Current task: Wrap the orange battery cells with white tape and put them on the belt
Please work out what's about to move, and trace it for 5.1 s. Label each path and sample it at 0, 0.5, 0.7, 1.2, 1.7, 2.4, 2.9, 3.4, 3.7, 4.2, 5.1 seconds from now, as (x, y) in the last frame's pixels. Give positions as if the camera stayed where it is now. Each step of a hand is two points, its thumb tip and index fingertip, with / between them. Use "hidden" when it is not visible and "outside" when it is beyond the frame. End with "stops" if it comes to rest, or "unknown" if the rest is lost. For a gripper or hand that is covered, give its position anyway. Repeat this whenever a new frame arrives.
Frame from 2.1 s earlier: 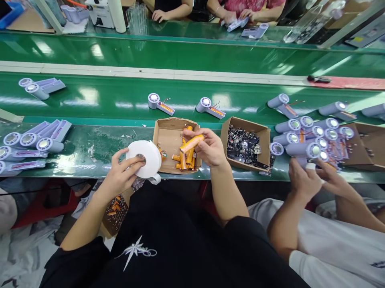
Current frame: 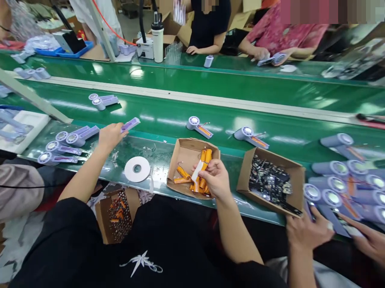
white tape roll: (137, 169) (137, 169) (137, 169) (137, 169) (137, 169) (137, 169) (145, 164) (116, 148) (156, 167) (165, 171) (141, 165)
orange battery cell: (200, 169) (200, 162) (186, 132) (177, 124) (178, 129) (211, 136) stops
orange battery cell: hidden hidden hidden hidden hidden hidden hidden (183, 171) (185, 166) (185, 172) (221, 168)
lavender fan housing: (124, 128) (166, 127) (166, 128) (171, 130) (173, 129) (202, 132) stops
left hand: (127, 133)/(123, 128) (165, 130)/(164, 130) (168, 131)/(167, 131) (176, 122)/(174, 126) (180, 120)/(179, 125) (170, 140)/(171, 130) (143, 176)/(144, 169) (130, 164)/(122, 154) (149, 174)/(157, 170) (155, 179)/(169, 178) (135, 128)/(135, 125)
right hand: (198, 172)/(210, 168) (198, 166)/(207, 157) (185, 137)/(192, 129) (178, 129)/(178, 124) (179, 134)/(178, 129) (187, 142)/(182, 141) (155, 197)/(157, 191) (172, 182)/(174, 180) (181, 169)/(182, 160) (179, 177)/(180, 173) (219, 169)/(225, 163)

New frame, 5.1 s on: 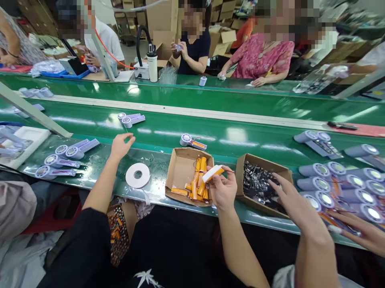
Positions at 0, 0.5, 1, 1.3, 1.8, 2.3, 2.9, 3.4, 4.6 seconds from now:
white tape roll: (138, 175) (138, 175) (138, 175) (138, 175) (138, 175) (137, 170) (136, 171) (151, 185) (165, 179)
orange battery cell: (214, 174) (208, 175) (166, 127) (166, 130) (164, 135) (176, 141) stops
orange battery cell: hidden hidden hidden hidden hidden (179, 188) (179, 190) (192, 175) (194, 174)
lavender fan housing: (132, 121) (154, 130) (158, 134) (161, 135) (162, 135) (171, 140) stops
left hand: (133, 140)/(133, 137) (154, 135)/(153, 130) (160, 134)/(158, 130) (163, 134)/(161, 130) (167, 131)/(167, 128) (135, 186)/(138, 177) (136, 183)/(137, 176) (147, 196)/(153, 188) (163, 192)/(174, 185)
right hand: (213, 175)/(218, 170) (208, 175)/(212, 169) (163, 131)/(163, 126) (165, 136)/(164, 132) (167, 140)/(164, 135) (173, 189)/(171, 183) (172, 195)/(172, 188) (193, 176)/(192, 166) (186, 180)/(184, 173)

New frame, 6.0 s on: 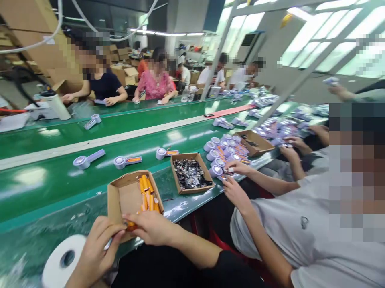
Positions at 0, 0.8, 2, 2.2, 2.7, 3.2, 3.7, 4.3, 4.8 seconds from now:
white tape roll: (66, 260) (66, 260) (66, 260) (66, 260) (66, 260) (62, 254) (35, 257) (109, 234) (126, 233)
orange battery cell: (129, 225) (127, 226) (129, 167) (128, 169) (132, 164) (150, 156) stops
orange battery cell: hidden hidden hidden hidden hidden hidden hidden (145, 201) (140, 212)
lavender fan housing: (87, 159) (97, 157) (124, 168) (123, 168) (124, 166) (143, 157) stops
left hand: (121, 227)/(127, 229) (105, 166)/(100, 165) (115, 169)/(113, 165) (117, 168)/(115, 165) (104, 181)/(105, 174) (72, 276)/(68, 262) (64, 263)/(53, 257) (98, 254)/(108, 241) (115, 249)/(128, 236)
right hand: (129, 235)/(122, 223) (124, 253)/(121, 232) (116, 179)/(114, 171) (115, 181)/(114, 175) (126, 174)/(123, 175) (120, 266)/(118, 250) (123, 259)/(121, 252) (143, 206)/(145, 200) (141, 217)/(149, 215)

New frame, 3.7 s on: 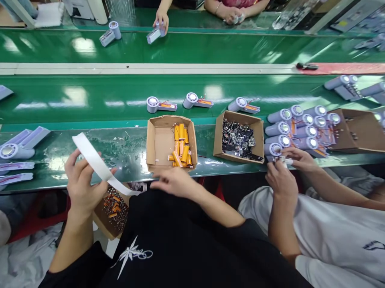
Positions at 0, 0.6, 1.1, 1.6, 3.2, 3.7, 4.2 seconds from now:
white tape roll: (92, 157) (144, 162) (157, 166) (161, 156) (128, 156) stops
orange battery cell: hidden (185, 148) (179, 156) (182, 153) (190, 161) (165, 177) (162, 183)
left hand: (113, 168)/(105, 162) (136, 172)/(145, 167) (148, 173)/(161, 169) (146, 167)/(164, 166) unknown
right hand: (153, 182)/(151, 177) (183, 151)/(184, 147) (180, 160)/(186, 161) (176, 161)/(180, 161) (188, 169)/(181, 156) (157, 184)/(160, 176) (156, 188)/(156, 178)

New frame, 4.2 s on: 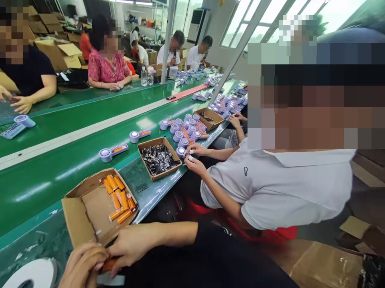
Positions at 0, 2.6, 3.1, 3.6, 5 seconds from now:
orange battery cell: (109, 265) (117, 257) (115, 262) (131, 255) (142, 251)
lavender fan housing with battery: (183, 152) (183, 152) (183, 152) (183, 152) (159, 194)
right hand: (108, 278)/(104, 263) (118, 272)/(115, 259) (119, 270)/(115, 265) unknown

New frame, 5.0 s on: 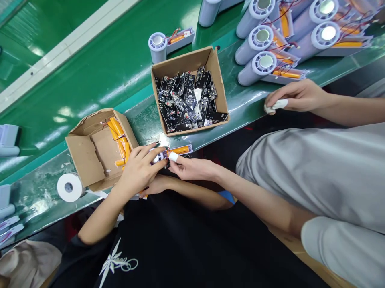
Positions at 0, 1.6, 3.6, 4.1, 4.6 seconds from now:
orange battery cell: (143, 195) (139, 190) (143, 185) (155, 191) (58, 111)
lavender fan housing: (7, 149) (7, 149) outside (29, 128) (60, 111)
lavender fan housing with battery: (170, 154) (165, 156) (158, 151) stops
left hand: (159, 163)/(166, 163) (161, 144)/(157, 142) (33, 137)/(29, 139) unknown
right hand: (177, 163)/(169, 157) (199, 178)/(208, 173) (138, 195)/(141, 180) (151, 202)/(150, 178) (53, 126)/(44, 98)

